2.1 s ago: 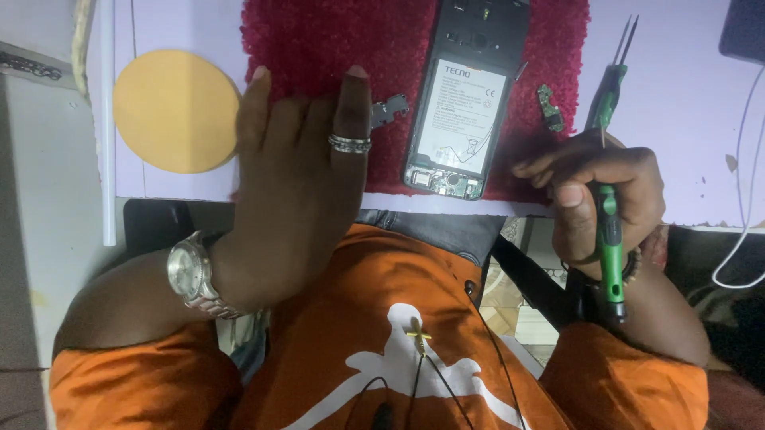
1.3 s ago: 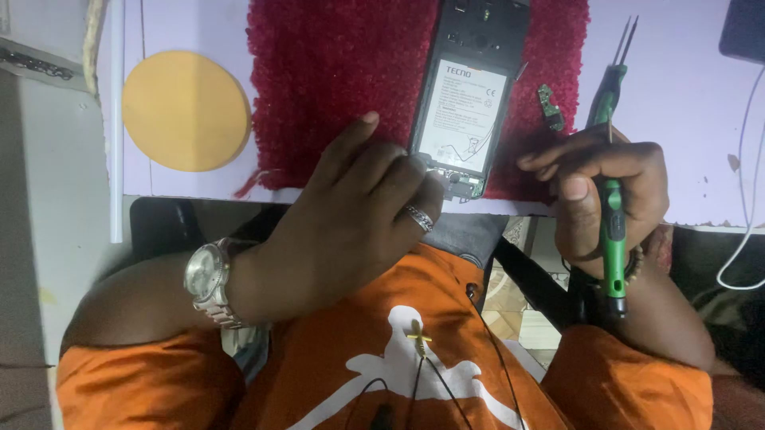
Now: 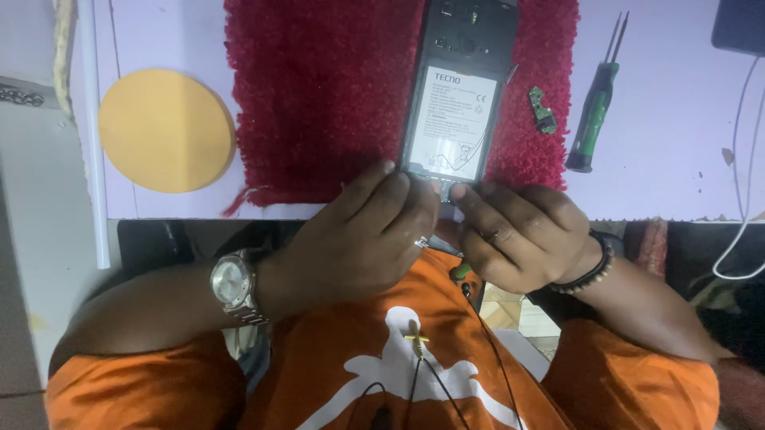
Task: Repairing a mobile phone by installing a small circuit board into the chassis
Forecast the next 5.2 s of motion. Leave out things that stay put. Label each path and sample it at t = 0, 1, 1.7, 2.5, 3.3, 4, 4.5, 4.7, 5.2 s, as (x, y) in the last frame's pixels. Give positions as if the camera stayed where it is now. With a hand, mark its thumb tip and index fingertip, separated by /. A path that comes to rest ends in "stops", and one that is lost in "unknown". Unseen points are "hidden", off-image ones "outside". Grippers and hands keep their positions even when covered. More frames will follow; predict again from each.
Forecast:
green-handled precision screwdriver: (461, 271) (455, 273) (454, 273) (449, 268) (431, 265) (501, 224) (465, 248) (457, 248) (442, 250)
dark plastic speaker cover: (440, 183) (432, 185) (424, 185) (422, 186) (423, 176) (444, 184) (439, 181) stops
left hand: (420, 220)/(430, 188) (421, 209)/(409, 172) (355, 187)/(363, 162) (396, 202)/(394, 191) (382, 231)/(381, 209) (421, 199)/(412, 159) (419, 190)/(414, 160) (417, 195)/(414, 165) (411, 197)/(389, 197)
right hand: (436, 221)/(471, 232) (431, 231)/(456, 235) (414, 232)/(449, 231) (422, 229)/(448, 231) (418, 217)/(427, 223) (456, 216)/(490, 192) (441, 204)/(463, 185) (432, 201)/(459, 185) (434, 199)/(454, 184)

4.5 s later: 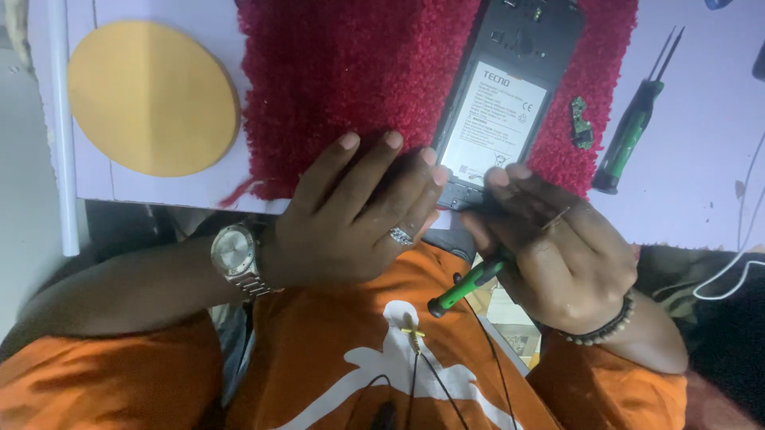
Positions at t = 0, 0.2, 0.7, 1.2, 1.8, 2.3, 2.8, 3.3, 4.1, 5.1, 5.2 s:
green-handled precision screwdriver: (488, 270) (480, 270) (463, 271) (470, 272) (460, 288) (494, 296) (481, 267) (492, 261) (482, 267) (466, 280) (467, 289)
dark plastic speaker cover: (466, 195) (467, 195) (462, 197) (458, 195) (450, 195) (461, 193) (468, 199) (473, 199) (472, 199) (462, 192) (462, 192)
left hand: (442, 201)/(441, 169) (440, 208)/(441, 174) (436, 212)/(411, 208) (438, 203)/(422, 205) (432, 209)/(420, 206) (422, 218)/(434, 188) (436, 207)/(435, 186) (445, 199)/(433, 184) (443, 205)/(440, 193) (438, 203)/(440, 192) (435, 207)/(439, 192)
right hand: (465, 219)/(491, 202) (458, 217)/(489, 203) (461, 215)/(484, 202) (460, 220)/(489, 225) (444, 243)/(472, 248) (453, 260)/(482, 251) (462, 217)/(505, 253) (482, 233)/(517, 258) (485, 236)/(501, 252) (447, 252)/(478, 250) (444, 266)/(485, 259)

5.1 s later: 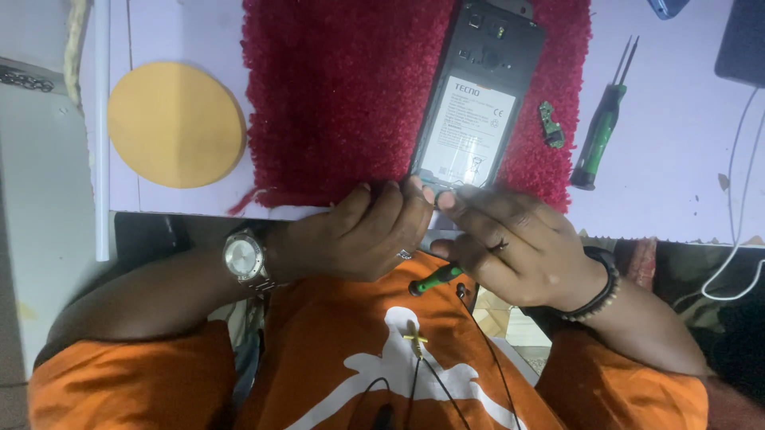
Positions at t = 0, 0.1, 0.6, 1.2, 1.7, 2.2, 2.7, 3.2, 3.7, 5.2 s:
green-handled precision screwdriver: (452, 271) (453, 280) (482, 294) (491, 242) (466, 250) (466, 251) (503, 276) (513, 274) (492, 257) (594, 324)
dark plastic speaker cover: (442, 189) (443, 189) (444, 191) (456, 195) (454, 195) (451, 195) (456, 198) (456, 197) (458, 197) (451, 175)
left hand: (421, 200)/(421, 189) (418, 203)/(421, 189) (413, 201)/(418, 186) (436, 191)/(434, 186) (435, 201)/(435, 188) (430, 181)/(429, 201) (430, 188)/(429, 178) (419, 191)/(429, 175) (427, 186)/(437, 175) (409, 165)/(425, 152)
right hand: (433, 246)/(461, 242) (430, 259)/(469, 251) (448, 285)/(482, 252) (470, 215)/(488, 198) (466, 215)/(476, 201) (476, 197)/(486, 204) (476, 235)/(490, 215) (484, 237)/(492, 211) (476, 212)/(484, 203) (580, 259)/(578, 244)

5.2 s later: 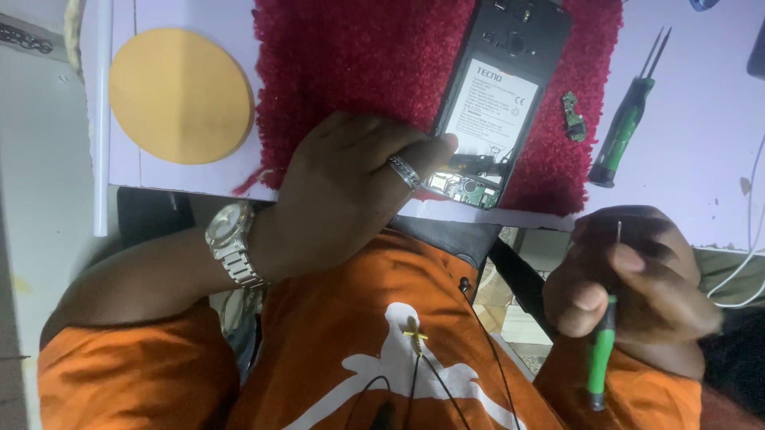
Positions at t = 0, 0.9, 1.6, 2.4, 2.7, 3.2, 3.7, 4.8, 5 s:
green-handled precision screwdriver: (606, 325) (662, 241) (596, 195) (583, 240) (579, 244) (570, 254) (565, 257) (568, 257) (588, 257)
small green circuit board: (573, 117) (573, 117) (567, 108) (508, 194) (505, 197) (497, 203) (495, 202) (498, 203) (513, 201)
left hand: (426, 153)/(446, 139) (426, 159)/(445, 145) (424, 154)/(443, 137) (436, 154)/(449, 123) (435, 148)/(447, 140) (439, 152)/(447, 145) (445, 215)/(451, 211) (446, 210)/(452, 208) (447, 206)/(450, 205)
right hand: (595, 258)/(595, 243) (656, 183)/(644, 163) (571, 127)/(596, 126) (514, 226)/(546, 200) (512, 224)/(538, 202) (509, 234)/(531, 212) (504, 233)/(523, 209) (508, 236)/(530, 214) (518, 234)/(547, 213)

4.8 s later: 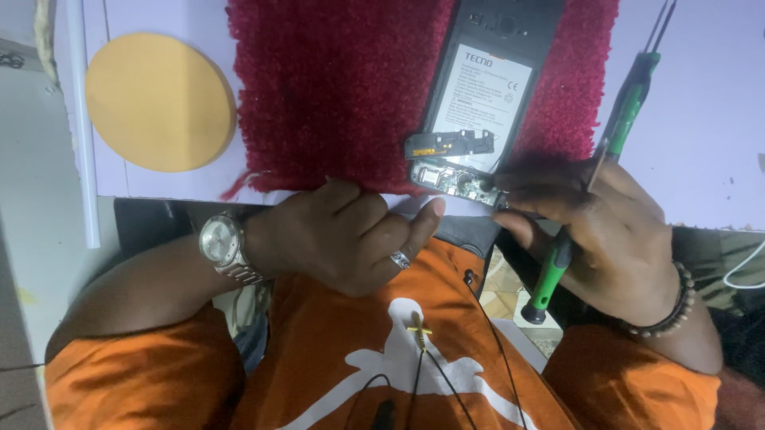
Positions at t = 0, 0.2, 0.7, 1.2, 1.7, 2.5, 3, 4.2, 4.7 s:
green-handled precision screwdriver: (562, 248) (582, 249) (574, 250) (571, 249) (566, 249) (554, 248) stops
left hand: (434, 205)/(438, 202) (434, 200)/(436, 200) (432, 198)/(436, 199) stops
right hand: (499, 229)/(521, 205) (509, 227)/(538, 203) (507, 225)/(529, 201) (504, 227)/(527, 202) (502, 224)/(522, 202) (494, 220)/(511, 203) stops

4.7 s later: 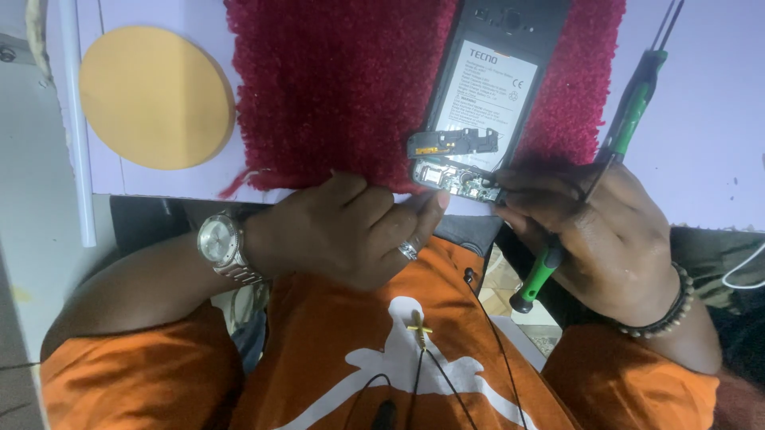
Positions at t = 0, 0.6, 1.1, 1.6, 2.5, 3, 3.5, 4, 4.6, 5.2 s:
green-handled precision screwdriver: (553, 252) (552, 252) (553, 254) (558, 255) (513, 315) (515, 317) (571, 349) (536, 285) (526, 284) (510, 296)
small green circuit board: (482, 191) (482, 190) (483, 190) (489, 189) (465, 235) (464, 233) (454, 214) stops
left hand: (431, 193)/(439, 194) (431, 192)/(438, 193) (431, 195)/(440, 194) (433, 204)/(450, 195) (446, 253)/(465, 213) (450, 248)/(465, 216) (437, 227)/(449, 195) (434, 222)/(448, 188) (428, 216)/(451, 188) (432, 221)/(448, 187)
right hand: (496, 215)/(514, 200) (494, 219)/(514, 202) (492, 222)/(516, 204) (490, 228)/(516, 213) (468, 277)/(490, 264) (473, 283)/(488, 260) (558, 372)/(532, 255) (476, 255)/(499, 246) (466, 248)/(485, 242) (466, 254)/(471, 247)

